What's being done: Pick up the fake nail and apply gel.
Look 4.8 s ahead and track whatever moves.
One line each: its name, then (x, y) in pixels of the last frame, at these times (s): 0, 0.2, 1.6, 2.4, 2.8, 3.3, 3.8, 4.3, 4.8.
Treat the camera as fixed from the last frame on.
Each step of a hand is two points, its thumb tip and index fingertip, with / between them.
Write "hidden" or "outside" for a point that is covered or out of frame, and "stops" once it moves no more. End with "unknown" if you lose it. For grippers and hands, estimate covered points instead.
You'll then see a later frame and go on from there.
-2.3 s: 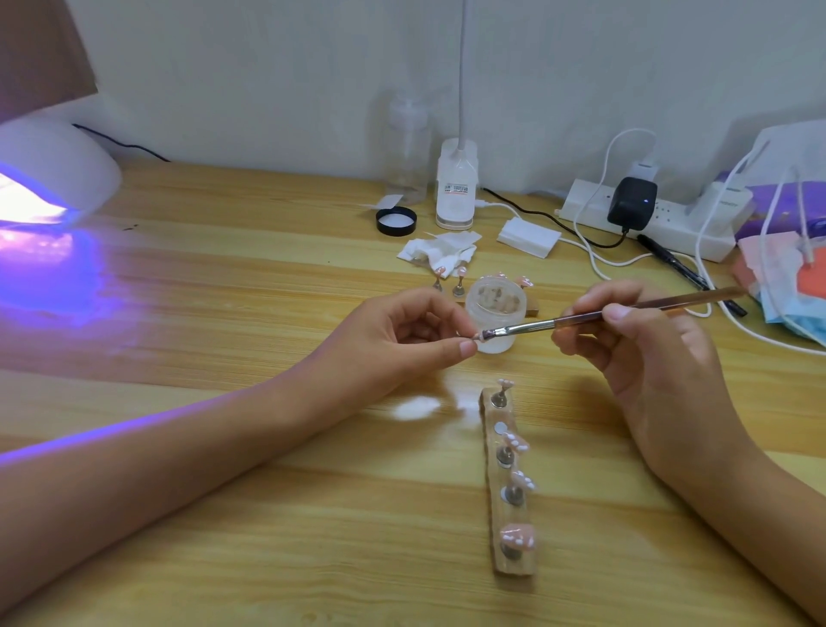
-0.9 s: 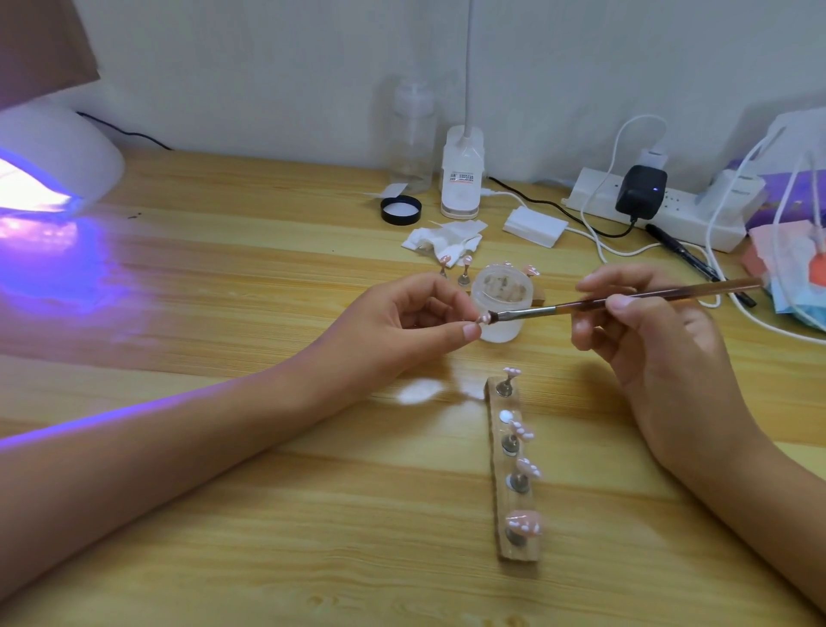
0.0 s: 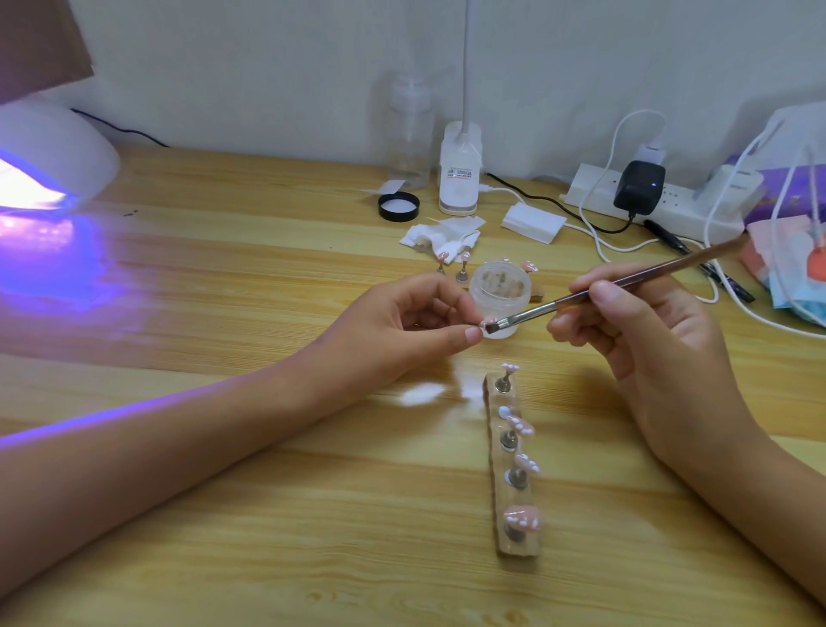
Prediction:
brown-handled nail brush: (617, 284) (618, 283) (635, 295) (653, 297) (646, 292) (650, 298) (654, 305) (651, 309) (657, 300)
right hand: (595, 286)/(578, 283) (598, 287)/(577, 279) (595, 309)/(586, 299) (614, 311)/(593, 301) (598, 300)/(574, 286) (596, 312)/(573, 300) (606, 317)/(585, 300) (600, 323)/(576, 312) (602, 310)/(580, 296)

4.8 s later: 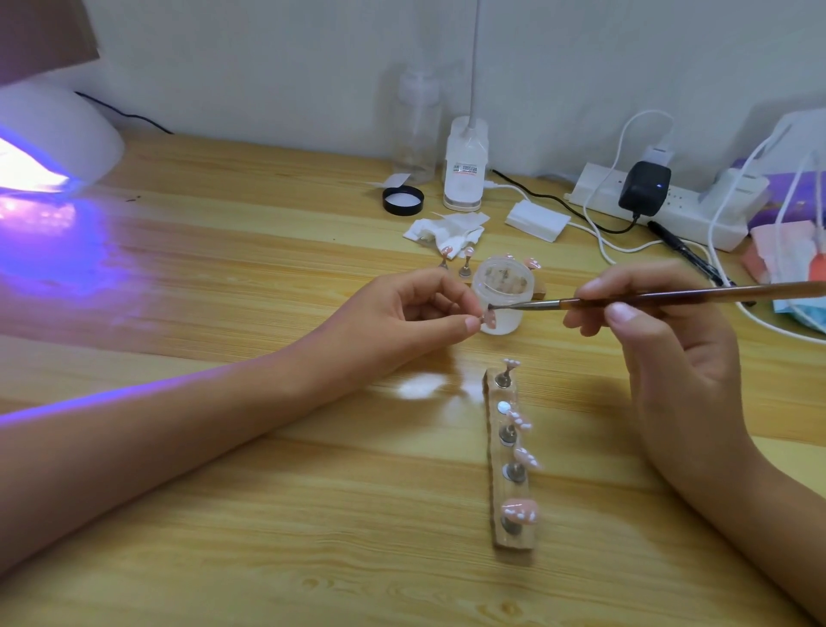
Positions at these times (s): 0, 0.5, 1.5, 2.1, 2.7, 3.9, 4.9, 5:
brown-handled nail brush: (661, 299) (652, 297) (662, 278) stops
pink fake nail on metal stand: (487, 318) (478, 309) (447, 372) (468, 360) (491, 346) (497, 368) (514, 395) (510, 393)
left hand: (478, 324)/(483, 321) (476, 325)/(483, 314) (447, 316)/(427, 318) (462, 367)/(461, 366) (470, 360)/(487, 345) (503, 381)/(496, 371) (500, 405)/(499, 391) (500, 415)/(507, 402)
right hand: (606, 308)/(584, 293) (615, 310)/(593, 302) (633, 284)/(621, 278) (627, 285)/(613, 279) (627, 283)/(617, 278) (630, 280)/(618, 274) stops

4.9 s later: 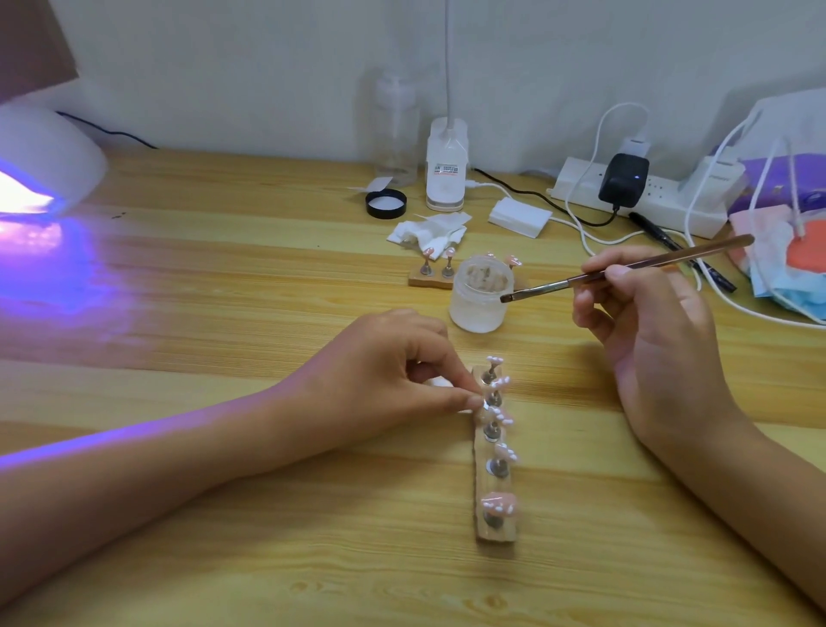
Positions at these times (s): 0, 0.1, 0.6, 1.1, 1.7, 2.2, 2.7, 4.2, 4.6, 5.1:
brown-handled nail brush: (627, 269) (627, 268) (624, 269) (666, 260) (647, 274) (622, 282) (666, 276) (652, 282) (648, 291) (637, 316)
pink fake nail on metal stand: (496, 424) (496, 424) (498, 423) (455, 338) (443, 289) (414, 262) (434, 262) (441, 270) stops
left hand: (482, 402)/(481, 389) (482, 412)/(489, 399) (497, 436)/(491, 420) (454, 352)/(457, 354) (439, 305)/(444, 296) (422, 274)/(426, 262) (438, 267)/(444, 269) (438, 278)/(448, 279) (438, 271)/(455, 268) (439, 278)/(448, 274)
right hand: (606, 274)/(588, 267) (606, 272)/(590, 267) (603, 273)/(588, 267) (626, 270)/(606, 253) (616, 284)/(581, 257) (584, 277)/(550, 263) (637, 269)/(598, 251) (613, 283)/(578, 281) (613, 293)/(577, 288) (598, 322)/(573, 327)

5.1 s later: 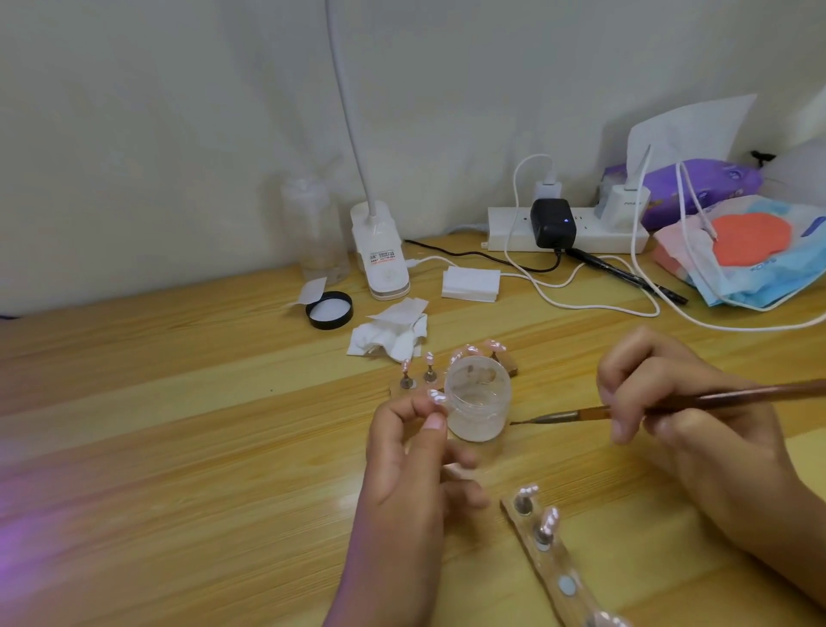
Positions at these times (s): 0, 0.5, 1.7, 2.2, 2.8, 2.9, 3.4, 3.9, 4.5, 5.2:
brown-handled nail brush: (674, 405) (645, 339) (623, 371) (623, 371) (633, 373) (630, 364) (622, 358) (616, 375) (619, 365) (614, 364)
pink fake nail on metal stand: (438, 401) (479, 413) (512, 437) (513, 438) (498, 428) (498, 429) (509, 436) (508, 438) stops
left hand: (437, 404)/(457, 412) (497, 439)/(494, 425) (522, 464)/(509, 448) (524, 465)/(508, 451) (515, 452)/(505, 447) (522, 458)/(508, 446) (523, 456)/(527, 443) (521, 456)/(519, 444) (520, 467)/(518, 452) (521, 466)/(518, 445)
right hand: (629, 414)/(615, 435) (631, 349)/(603, 348) (627, 369)/(595, 377) (627, 373)/(602, 382) (621, 375)/(603, 391) (625, 363)/(603, 377) (621, 348)/(603, 364) (612, 361)/(598, 390) (613, 353)/(597, 373) (602, 338)/(592, 369)

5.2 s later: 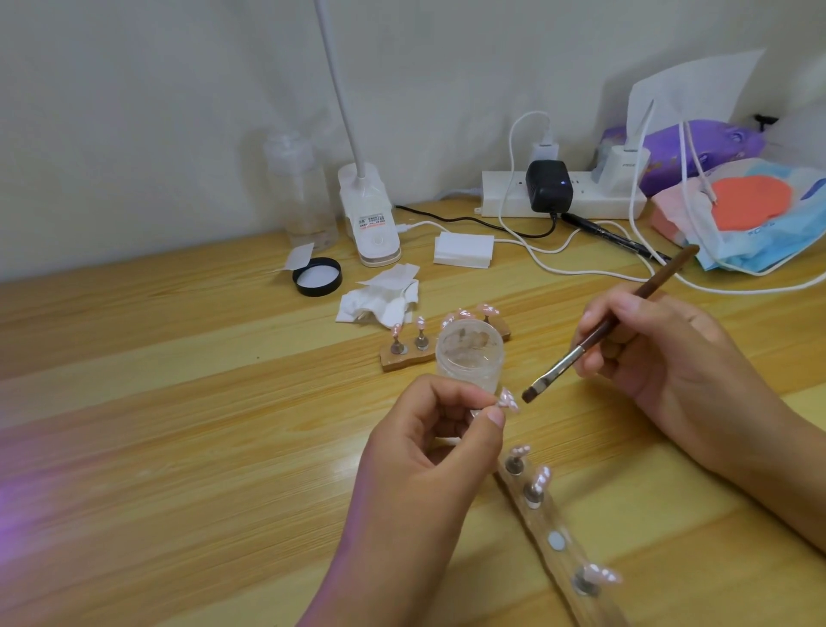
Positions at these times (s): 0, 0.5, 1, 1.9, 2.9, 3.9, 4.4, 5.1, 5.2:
brown-handled nail brush: (610, 323) (599, 323) (627, 320) (603, 333) (610, 334) (616, 322) (618, 321) (634, 311) (633, 315)
pink fake nail on metal stand: (501, 403) (504, 409) (502, 407) (504, 409) (519, 415) (512, 403) (508, 394) (514, 403) (514, 403)
left hand: (514, 424)/(510, 405) (511, 419)/(518, 409) (513, 419)/(513, 410) (512, 422)/(513, 411) (524, 424)/(531, 422) (518, 414)/(528, 403) stops
right hand: (599, 297)/(588, 327) (613, 302)/(572, 327) (615, 300)/(594, 324) (596, 306)/(583, 341) (599, 302)/(595, 341) (616, 299)/(592, 328) (616, 300)/(597, 329) (625, 295)/(605, 318) (623, 301)/(604, 322)

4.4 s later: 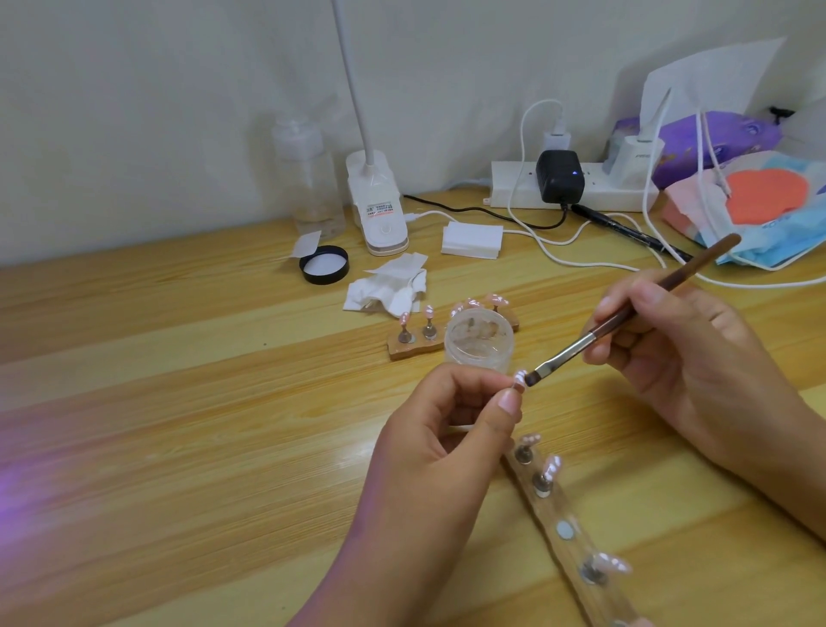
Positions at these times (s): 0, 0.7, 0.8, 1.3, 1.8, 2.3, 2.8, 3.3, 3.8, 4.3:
brown-handled nail brush: (632, 310) (649, 301) (647, 305) (633, 328) (656, 293) (654, 297) (644, 299) (641, 301) (636, 301) (630, 305)
pink fake nail on metal stand: (519, 383) (525, 391) (525, 391) (525, 390) (471, 381) (594, 532) (587, 525) (591, 482) (571, 476) (566, 475)
left hand: (523, 402)/(535, 396) (528, 406)/(535, 394) (528, 407)/(535, 395) (524, 400)/(528, 390) (505, 413)/(497, 395) (616, 552)/(574, 516) (587, 553)/(566, 551) (606, 555)/(603, 518) (588, 542)/(565, 535) (590, 492)/(573, 467)
right hand: (630, 290)/(611, 317) (639, 285)/(619, 307) (637, 291)/(618, 312) (623, 311)/(614, 344) (648, 271)/(646, 288) (645, 273)/(638, 292) (637, 275)/(632, 292) (634, 278)/(628, 298) (641, 276)/(624, 293) (625, 282)/(619, 301)

